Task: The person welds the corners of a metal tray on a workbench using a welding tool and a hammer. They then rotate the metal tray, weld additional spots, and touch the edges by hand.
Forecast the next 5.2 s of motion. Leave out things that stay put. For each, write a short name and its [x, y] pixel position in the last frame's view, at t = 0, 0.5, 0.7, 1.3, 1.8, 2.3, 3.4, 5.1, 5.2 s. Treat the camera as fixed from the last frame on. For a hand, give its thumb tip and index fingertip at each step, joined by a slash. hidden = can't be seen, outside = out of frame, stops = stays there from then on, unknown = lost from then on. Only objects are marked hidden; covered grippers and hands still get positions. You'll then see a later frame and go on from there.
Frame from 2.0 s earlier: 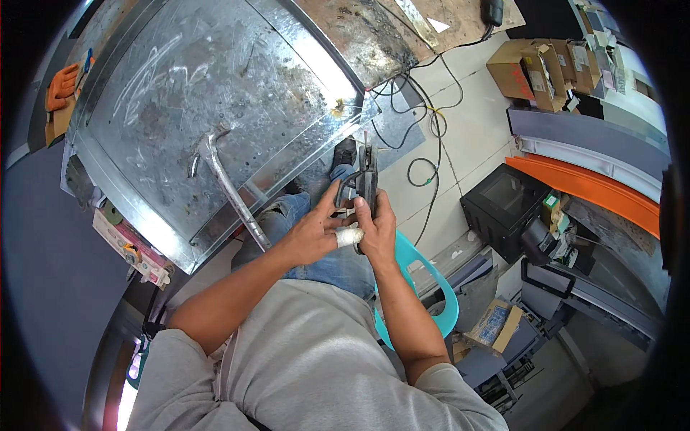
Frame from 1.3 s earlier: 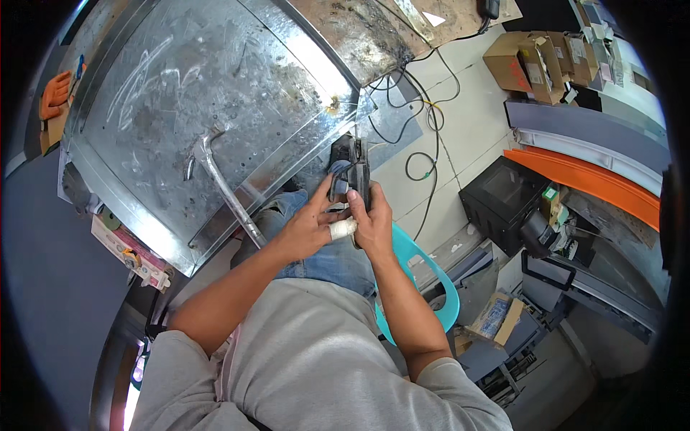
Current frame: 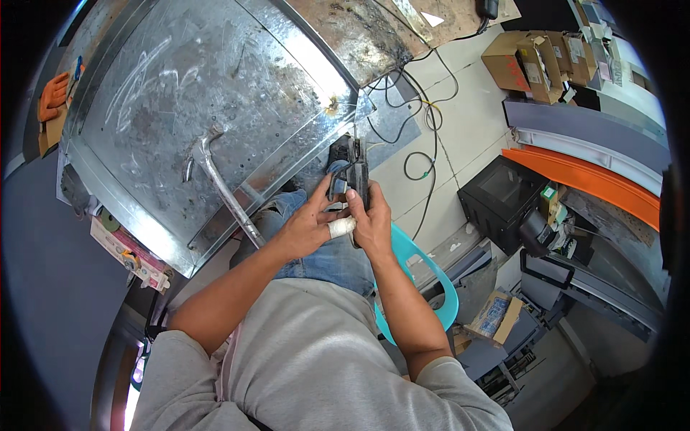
black welding electrode holder: [358, 177] [358, 177] [366, 180] [415, 187] [424, 181] [410, 176] [412, 197] [388, 192] [383, 191]
steel claw hammer: [221, 185] [221, 185] [221, 185] [221, 185] [221, 185] [221, 185] [294, 137] [331, 163] [331, 163]
left hand: [349, 224]/[333, 173] [347, 225]/[331, 174] [350, 226]/[340, 175] [354, 137]/[349, 124] [313, 158]/[303, 135] [204, 193]/[192, 172] [307, 142]/[300, 151] [335, 154]/[341, 159] [332, 155]/[341, 158]
right hand: [351, 190]/[353, 188] [351, 190]/[354, 187] [356, 192]/[357, 189] [409, 193]/[403, 195] [417, 190]/[411, 188] [407, 182]/[400, 184] [405, 205]/[400, 204] [380, 201]/[379, 199] [376, 201]/[377, 197]

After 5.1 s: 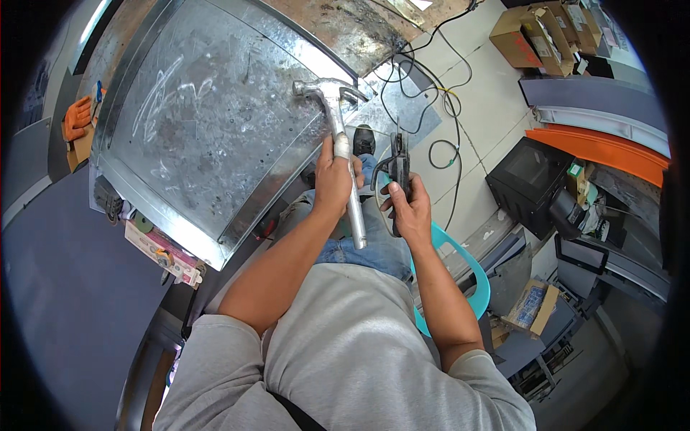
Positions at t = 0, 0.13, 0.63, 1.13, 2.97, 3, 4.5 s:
black welding electrode holder: [400, 172] [396, 172] [384, 167] [377, 163] [378, 162] [380, 162] [472, 84]
steel claw hammer: [342, 149] [341, 149] [345, 146] [347, 146] [345, 145] [345, 145] [239, 200]
left hand: [345, 140]/[351, 145] [341, 141]/[351, 144] [346, 141]/[354, 139] [347, 139]/[356, 139] [345, 135]/[354, 138] [344, 135]/[353, 137] [238, 189]/[240, 188]
right hand: [392, 181]/[394, 181] [388, 182]/[391, 179] [377, 177]/[380, 172] [373, 176]/[377, 170] [377, 177]/[379, 166] [379, 178]/[381, 168] [461, 112]/[469, 89]

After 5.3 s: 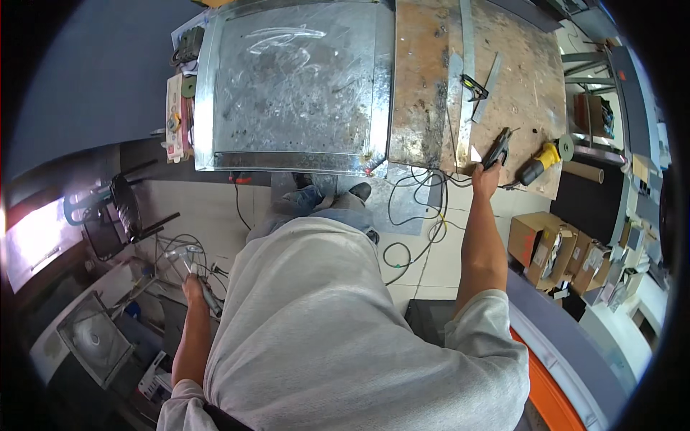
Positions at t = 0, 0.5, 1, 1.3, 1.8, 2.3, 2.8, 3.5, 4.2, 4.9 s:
steel claw hammer: [198, 280] [205, 269] [221, 245] [200, 253] [176, 229] [183, 138] [340, 112] [333, 80] stops
small sheet metal corner piece: hidden hidden hidden hidden hidden hidden hidden hidden [304, 83] [199, 177]
left hand: [193, 269]/[197, 272] [198, 261]/[206, 265] [230, 248]/[229, 250] [204, 246]/[207, 248] [186, 226]/[185, 222] [207, 165]/[197, 141] [244, 201]/[239, 191] [214, 251]/[212, 245] [177, 243]/[179, 234] [194, 175]/[202, 168]
right hand: [481, 164]/[498, 159] [387, 173]/[380, 156] [365, 147]/[361, 134] [280, 170]/[278, 164] [214, 222]/[219, 212] [207, 217]/[207, 203] [338, 144]/[341, 148] [336, 110]/[352, 106] [291, 88]/[313, 74] [198, 177]/[202, 180]

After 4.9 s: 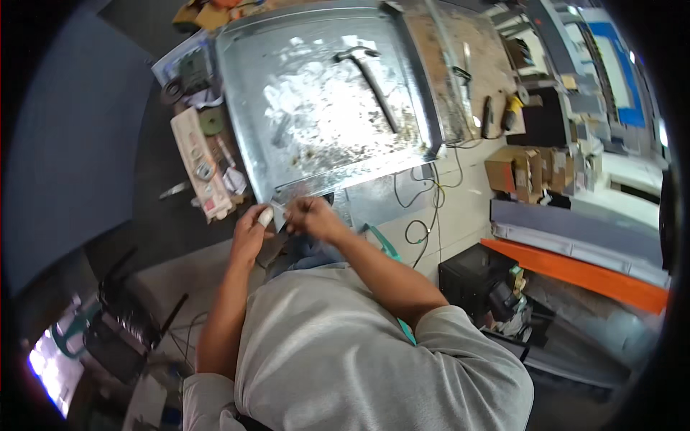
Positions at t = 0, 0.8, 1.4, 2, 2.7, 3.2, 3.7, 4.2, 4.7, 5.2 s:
black welding electrode holder: [487, 116] [492, 117] [498, 130] [475, 257] [322, 253] [304, 261] [295, 261] stops
small sheet metal corner piece: [278, 215] [264, 208] [262, 197] [273, 193] [277, 207] stops
left hand: [267, 217]/[270, 207] [261, 210]/[262, 206] [255, 198]/[255, 188] [266, 186]/[275, 185] [271, 203]/[281, 202] stops
right hand: [284, 214]/[286, 217] [478, 128]/[485, 123] [498, 139]/[502, 143] [464, 256]/[458, 256] [307, 267]/[315, 264] [295, 277]/[304, 273] [288, 280]/[298, 274] stops

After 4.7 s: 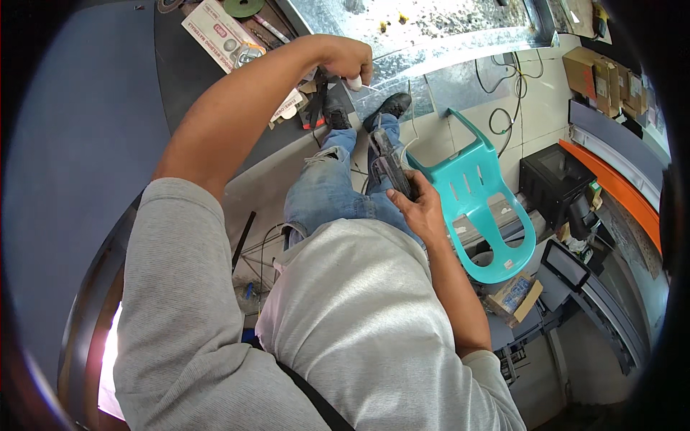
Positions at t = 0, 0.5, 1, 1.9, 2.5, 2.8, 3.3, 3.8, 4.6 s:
black welding electrode holder: [391, 165] [389, 163] [383, 155] [382, 154] [380, 152] [381, 152] [375, 148] stops
right hand: [389, 193]/[398, 180] [389, 189]/[399, 177] [384, 182]/[390, 168] [383, 180]/[390, 166] [382, 178]/[390, 163] [381, 177]/[390, 163] [379, 173]/[387, 157] stops

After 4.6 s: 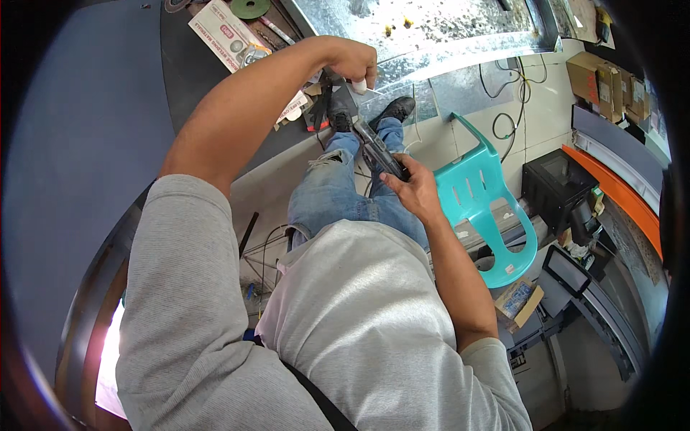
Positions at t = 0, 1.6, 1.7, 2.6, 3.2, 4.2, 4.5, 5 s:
black welding electrode holder: [378, 152] [389, 159] [387, 158] [382, 152] [389, 153] [402, 142] [413, 149] [419, 151]
right hand: [382, 177]/[391, 159] [394, 187]/[402, 163] [394, 186]/[401, 162] [388, 176]/[398, 154] [393, 178]/[403, 159] [402, 167]/[414, 152] [410, 172]/[422, 157] [416, 175]/[427, 160]

